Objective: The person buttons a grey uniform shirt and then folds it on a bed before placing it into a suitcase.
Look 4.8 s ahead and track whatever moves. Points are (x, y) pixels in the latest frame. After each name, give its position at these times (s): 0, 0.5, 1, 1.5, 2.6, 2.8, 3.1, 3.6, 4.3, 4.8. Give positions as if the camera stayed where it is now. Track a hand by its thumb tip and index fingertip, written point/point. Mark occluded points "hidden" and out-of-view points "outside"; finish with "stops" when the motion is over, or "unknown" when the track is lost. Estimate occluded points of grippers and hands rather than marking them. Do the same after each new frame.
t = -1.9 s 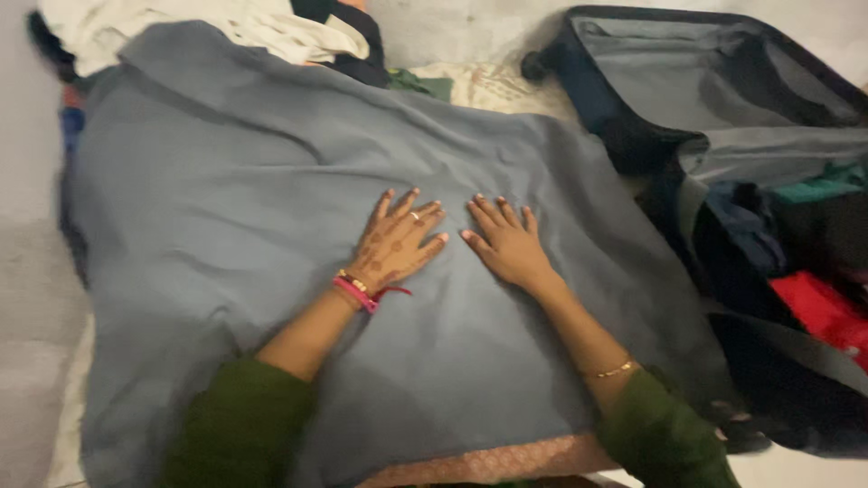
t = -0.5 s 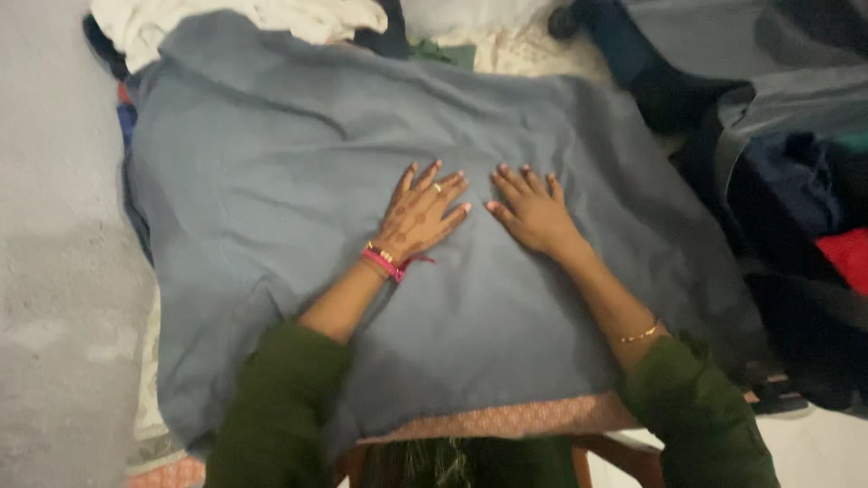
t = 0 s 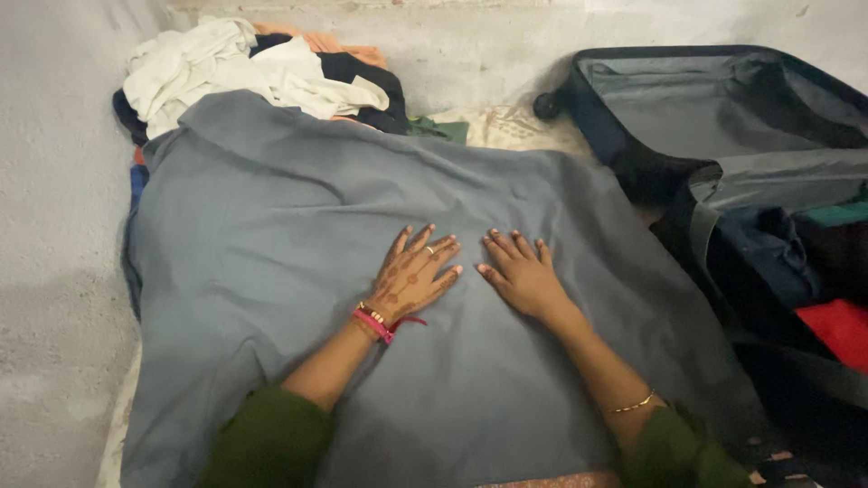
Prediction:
grey uniform shirt: (407, 298) (407, 298) (407, 298) (407, 298) (407, 298) (404, 300) (401, 301) (392, 289) (362, 261) (366, 266)
left hand: (455, 273)/(455, 245) (453, 275)/(451, 248) (453, 276)/(451, 248) (453, 275)/(452, 247) outside/(478, 424) (450, 466)/(477, 433) (431, 451)/(446, 434) (376, 452)/(395, 415) (364, 351)/(361, 310) (289, 323)/(346, 309)
right hand: (482, 271)/(487, 238) (478, 272)/(484, 241) (478, 272)/(484, 241) (478, 270)/(484, 240) (620, 470)/(588, 396) (636, 454)/(612, 410) (681, 431)/(662, 377) (729, 354)/(712, 321) (658, 253)/(647, 248) (656, 280)/(655, 266)

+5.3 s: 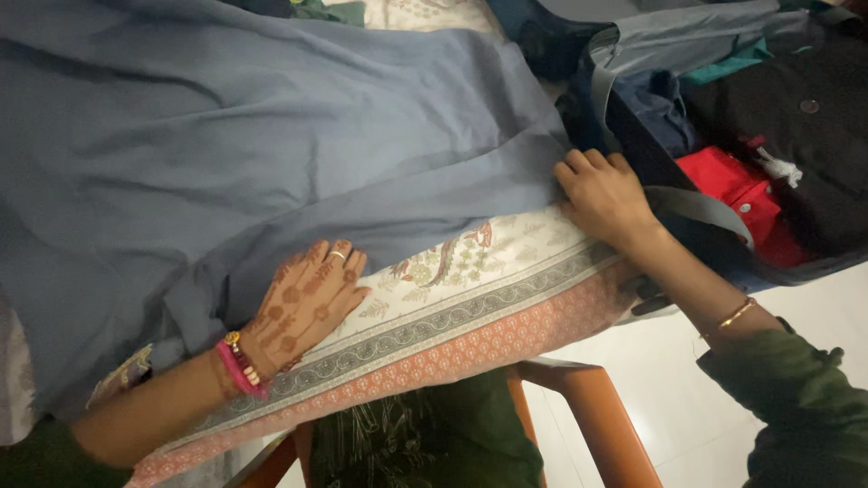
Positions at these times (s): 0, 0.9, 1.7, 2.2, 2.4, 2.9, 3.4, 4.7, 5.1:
grey uniform shirt: (271, 160) (273, 168) (277, 174) (276, 167) (282, 169) (293, 173) (281, 186) (261, 174) (264, 178)
left hand: (363, 290)/(360, 255) (334, 294)/(357, 265) (344, 310)/(354, 292) (375, 296)/(381, 248) (386, 295)/(388, 240) (376, 334)/(379, 277) (353, 416)/(362, 377) (160, 398)/(185, 391) (72, 265)/(97, 215)
right hand: (567, 202)/(564, 180) (559, 206)/(568, 172) (576, 176)/(573, 169) (540, 193)/(536, 143) (486, 226)/(487, 175) (486, 224)/(493, 183) (290, 374)/(262, 336) (246, 393)/(157, 274) (289, 159)/(246, 95)

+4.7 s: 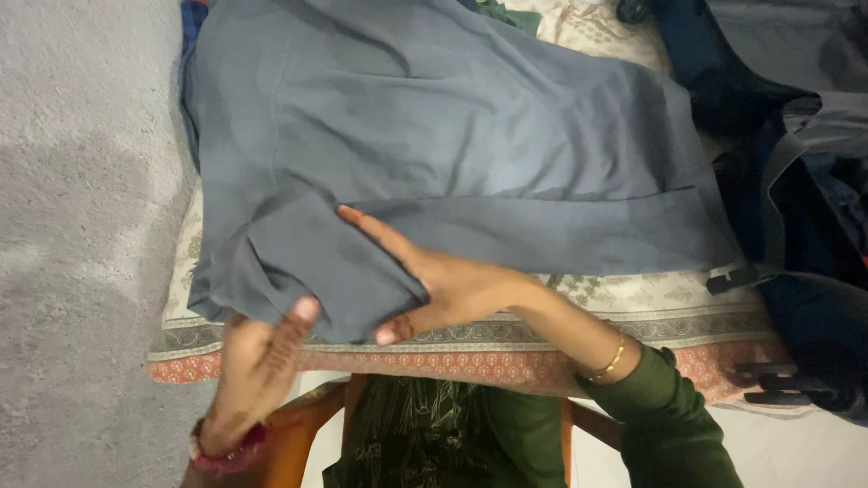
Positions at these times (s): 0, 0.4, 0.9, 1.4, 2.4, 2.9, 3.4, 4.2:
grey uniform shirt: (434, 149) (433, 154) (431, 160) (411, 164) (412, 162) (421, 162) (427, 164) (423, 169)
left hand: (299, 319)/(311, 319) (296, 187)/(312, 150) (260, 265)/(240, 255) (170, 249)/(177, 272) (163, 246)/(143, 254) (266, 249)/(254, 243) (275, 249)/(266, 243) (278, 256)/(278, 242)
right hand: (385, 342)/(345, 214) (480, 144)/(455, 76) (463, 105)/(433, 56) (376, 167)/(387, 157) (378, 247)/(359, 214) (400, 220)/(383, 204) (468, 84)/(452, 52) (500, 20)/(511, 15)

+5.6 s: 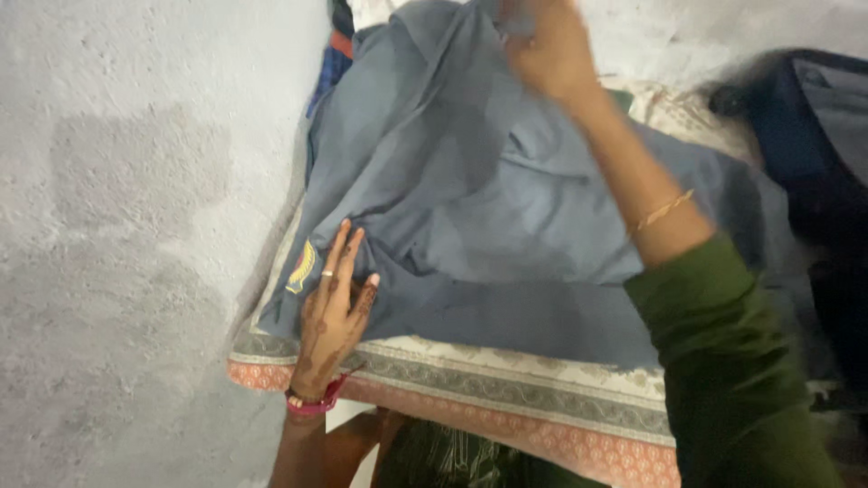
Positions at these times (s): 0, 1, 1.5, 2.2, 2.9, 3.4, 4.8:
grey uniform shirt: (515, 224) (534, 223) (532, 226) (534, 226) (528, 233) (518, 234) (531, 235)
left hand: (376, 276)/(356, 232) (371, 147)/(353, 136) (363, 153)/(346, 151) (421, 269)/(414, 224) (426, 266)/(424, 221) (427, 271)/(423, 222) (329, 249)/(343, 254)

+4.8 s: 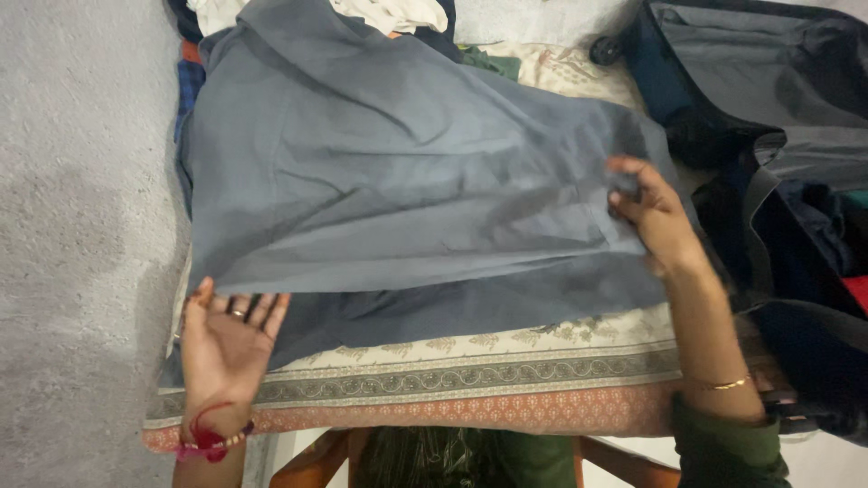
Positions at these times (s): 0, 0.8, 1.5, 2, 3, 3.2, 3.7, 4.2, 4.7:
grey uniform shirt: (427, 210) (423, 207) (424, 206) (422, 204) (410, 205) (410, 205) (412, 211) (404, 205) (394, 225)
left hand: (212, 278)/(234, 279) (242, 337)/(251, 331) (257, 263)/(245, 260) (315, 226)/(310, 218) (429, 161)/(421, 113) (423, 164)/(419, 120) (408, 156)/(412, 136) (277, 114)/(288, 107) (281, 104)/(269, 111)
right hand: (609, 203)/(606, 174) (625, 244)/(596, 226) (437, 309)/(417, 276) (402, 349)/(368, 315) (395, 278)/(380, 242) (394, 279)/(380, 244) (422, 98)/(412, 79) (392, 102)/(386, 78) (479, 160)/(446, 132)

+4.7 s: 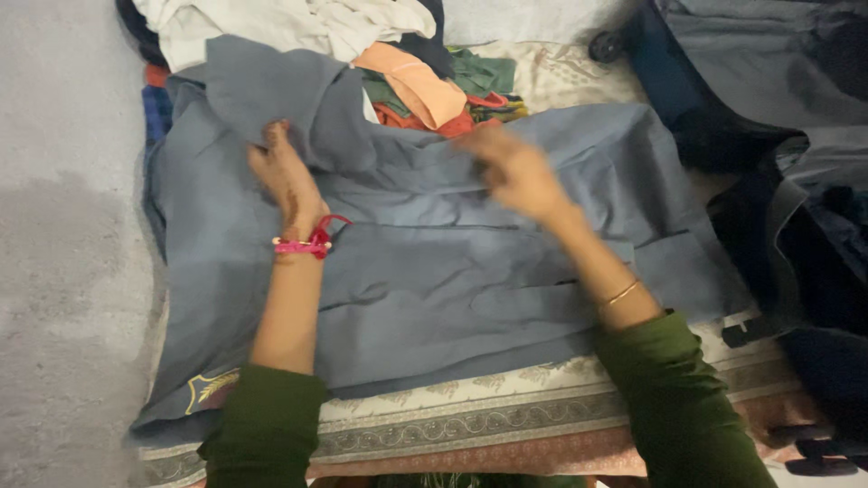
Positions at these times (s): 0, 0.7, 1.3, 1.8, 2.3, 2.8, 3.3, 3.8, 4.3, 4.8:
grey uniform shirt: (407, 251) (391, 246) (388, 246) (392, 256) (394, 246) (397, 248) (403, 253) (405, 268) (395, 260) (401, 264)
left hand: (276, 119)/(262, 124) (420, 177)/(416, 145) (422, 197)/(429, 156) (414, 233)/(429, 205) (437, 232)/(443, 204) (440, 237)/(458, 199) (421, 261)/(447, 227) (449, 214)/(450, 182) (411, 166)/(413, 140) (447, 199)/(447, 151)
right hand: (496, 176)/(460, 147) (589, 137)/(568, 115) (622, 178)/(594, 151) (670, 198)/(680, 189) (651, 173)/(673, 137) (685, 214)/(670, 180) (729, 200)/(691, 197) (639, 194)/(631, 163) (590, 178)/(619, 153) (577, 170)/(603, 147)

